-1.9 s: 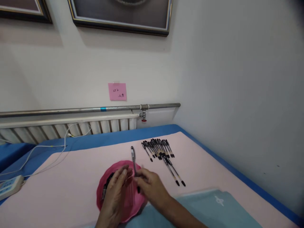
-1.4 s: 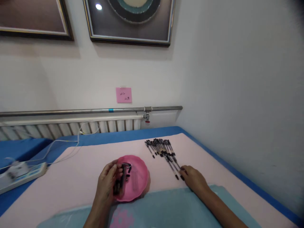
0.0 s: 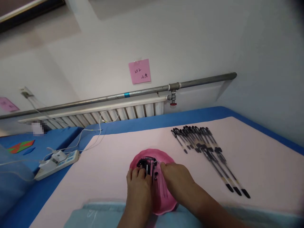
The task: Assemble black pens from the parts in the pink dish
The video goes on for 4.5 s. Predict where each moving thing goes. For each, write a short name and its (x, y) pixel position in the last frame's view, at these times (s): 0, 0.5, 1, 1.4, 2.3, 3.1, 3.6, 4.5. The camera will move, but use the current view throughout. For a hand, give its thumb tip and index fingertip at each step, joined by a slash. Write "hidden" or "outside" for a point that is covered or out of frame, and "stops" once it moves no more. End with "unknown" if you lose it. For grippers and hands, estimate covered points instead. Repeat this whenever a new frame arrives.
clear pen barrel: (160, 174) (158, 156) (166, 178) (156, 178) (154, 181) (165, 174) (175, 175) (177, 173)
black ink refill: hidden hidden (148, 166) (133, 162) (136, 164) (157, 159) (172, 164) (174, 163)
left hand: (151, 179)/(151, 179) (149, 174)/(149, 176) (147, 164)/(148, 166) (134, 159)/(130, 159) (136, 159)/(132, 158) (135, 162)/(135, 159) (139, 185)/(146, 185) (133, 165)/(136, 162)
right hand: (169, 174)/(162, 173) (166, 164)/(160, 159) (175, 188)/(167, 184) (169, 194)/(162, 193) (169, 197)/(162, 198) (170, 185)/(165, 182) (174, 179)/(169, 171) (177, 181)/(170, 173)

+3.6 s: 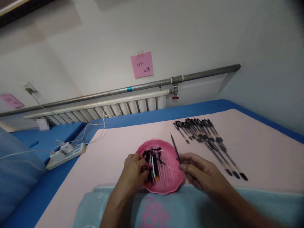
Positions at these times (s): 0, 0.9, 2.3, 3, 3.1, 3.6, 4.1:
clear pen barrel: (180, 160) (181, 158) (194, 158) (191, 158) (192, 159) (189, 159) (186, 159)
left hand: (145, 171)/(152, 171) (138, 154)/(141, 152) (176, 168)/(173, 167) (174, 166)/(173, 173) (176, 170)/(172, 170) (168, 161)/(177, 173) (171, 164)/(170, 172)
right hand: (179, 163)/(174, 157) (182, 164)/(175, 159) (183, 162)/(183, 161) (180, 160)/(181, 163) (180, 160)/(181, 164) (179, 159)/(180, 163) (180, 157)/(182, 163)

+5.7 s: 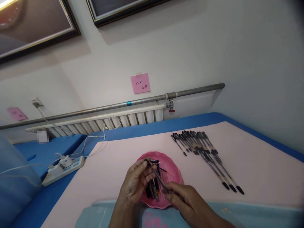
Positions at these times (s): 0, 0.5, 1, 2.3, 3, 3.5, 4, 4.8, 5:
clear pen barrel: (163, 185) (164, 182) (166, 182) (173, 188) (183, 182) (188, 172) (186, 173) (184, 173) (182, 173)
black pen grip sleeve: (148, 163) (153, 166) (157, 169) hidden (172, 159) (180, 158) (178, 159) (176, 160) (174, 162)
left hand: (149, 162)/(149, 159) (153, 165)/(154, 165) (159, 168)/(159, 173) (160, 165)/(164, 170) (137, 158)/(138, 157) (135, 162)/(136, 161) (145, 178)/(146, 177) (144, 173)/(145, 174) (144, 168)/(146, 169)
right hand: (166, 193)/(168, 202) (167, 187)/(168, 198) (167, 186)/(172, 198) (168, 180)/(174, 195) (176, 170)/(171, 169) (182, 168)/(180, 168) (181, 169)/(179, 171) (179, 170)/(177, 173) (179, 172)/(176, 175)

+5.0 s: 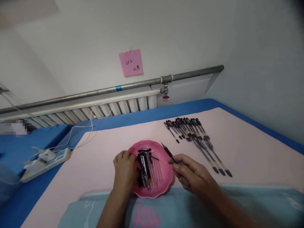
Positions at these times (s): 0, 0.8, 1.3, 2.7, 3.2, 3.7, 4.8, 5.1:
clear pen barrel: (177, 164) (164, 172) (165, 172) (164, 172) (163, 172) (163, 174) (166, 168) (166, 168)
black pen grip sleeve: (168, 152) (156, 169) (157, 169) (155, 167) (155, 168) (155, 169) (160, 162) (160, 163)
silver pen tip cone: hidden (147, 165) (146, 166) (149, 163) (148, 164) (148, 167) (154, 157) (153, 158)
left hand: (135, 158)/(138, 158) (145, 164)/(145, 160) (144, 164)/(142, 161) (150, 161)/(149, 160) (149, 158)/(148, 167) (151, 162)/(148, 168) (147, 173)/(146, 175) (147, 178)/(146, 176)
right hand: (173, 162)/(170, 166) (167, 176)/(158, 172) (168, 176)/(159, 171) (164, 175)/(157, 171) (164, 176)/(157, 172) (164, 177)/(157, 174) (167, 168)/(164, 174) (166, 169)/(162, 173)

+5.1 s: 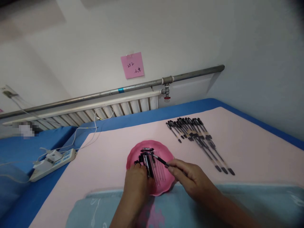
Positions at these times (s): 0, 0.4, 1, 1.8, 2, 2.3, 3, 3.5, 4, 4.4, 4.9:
clear pen barrel: (169, 166) (169, 166) (166, 170) (200, 153) (196, 155) (198, 152) (210, 163) stops
pen cap with black clip: hidden (142, 162) (148, 159) (192, 146) (189, 148) (193, 144) (196, 148) (196, 148) hidden hidden hidden
black ink refill: hidden hidden hidden hidden hidden hidden hidden (154, 151) (179, 138) (176, 138) (177, 138)
left hand: (150, 177)/(149, 175) (147, 168)/(146, 170) (148, 158)/(146, 158) (145, 156)/(145, 154) (143, 156)/(143, 154) (134, 153)/(135, 152) (149, 165)/(152, 167) (149, 165)/(151, 168) (158, 163)/(161, 159) stops
right hand: (169, 167)/(165, 171) (169, 168)/(165, 172) (166, 172)/(162, 173) (204, 155)/(199, 155) (200, 157)/(197, 157) (204, 154)/(198, 153) (160, 164)/(156, 165) (161, 159)/(156, 159) (175, 139)/(174, 139) (172, 139)/(171, 141) (172, 140)/(171, 141)

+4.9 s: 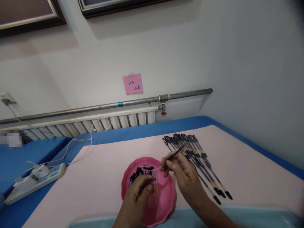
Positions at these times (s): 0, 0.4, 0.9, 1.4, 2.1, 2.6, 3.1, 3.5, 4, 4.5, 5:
black ink refill: (172, 157) (167, 159) (144, 169) (175, 163) (171, 167) (174, 166) (174, 164) (174, 165) (172, 165) (171, 166) (171, 166)
clear pen barrel: (152, 179) (154, 183) (146, 183) (173, 173) (171, 177) (173, 175) (172, 174) (172, 175) (171, 175) stops
left hand: (153, 184)/(156, 179) (153, 186)/(157, 181) (147, 179)/(147, 172) (137, 174)/(138, 171) (137, 179)/(142, 177) (132, 177)/(136, 174) (125, 173)/(128, 171) (137, 177)/(139, 178) (137, 181)/(139, 179) (135, 181)/(138, 182) (133, 182)/(136, 183)
right hand: (168, 159)/(166, 160) (163, 165)/(162, 167) (148, 185)/(145, 177) (171, 171)/(171, 166) (168, 177)/(167, 176) (170, 172)/(169, 171) (171, 171)/(170, 169) (170, 172)/(169, 170) (169, 174)/(167, 173) (168, 176)/(167, 174) (168, 177)/(166, 175)

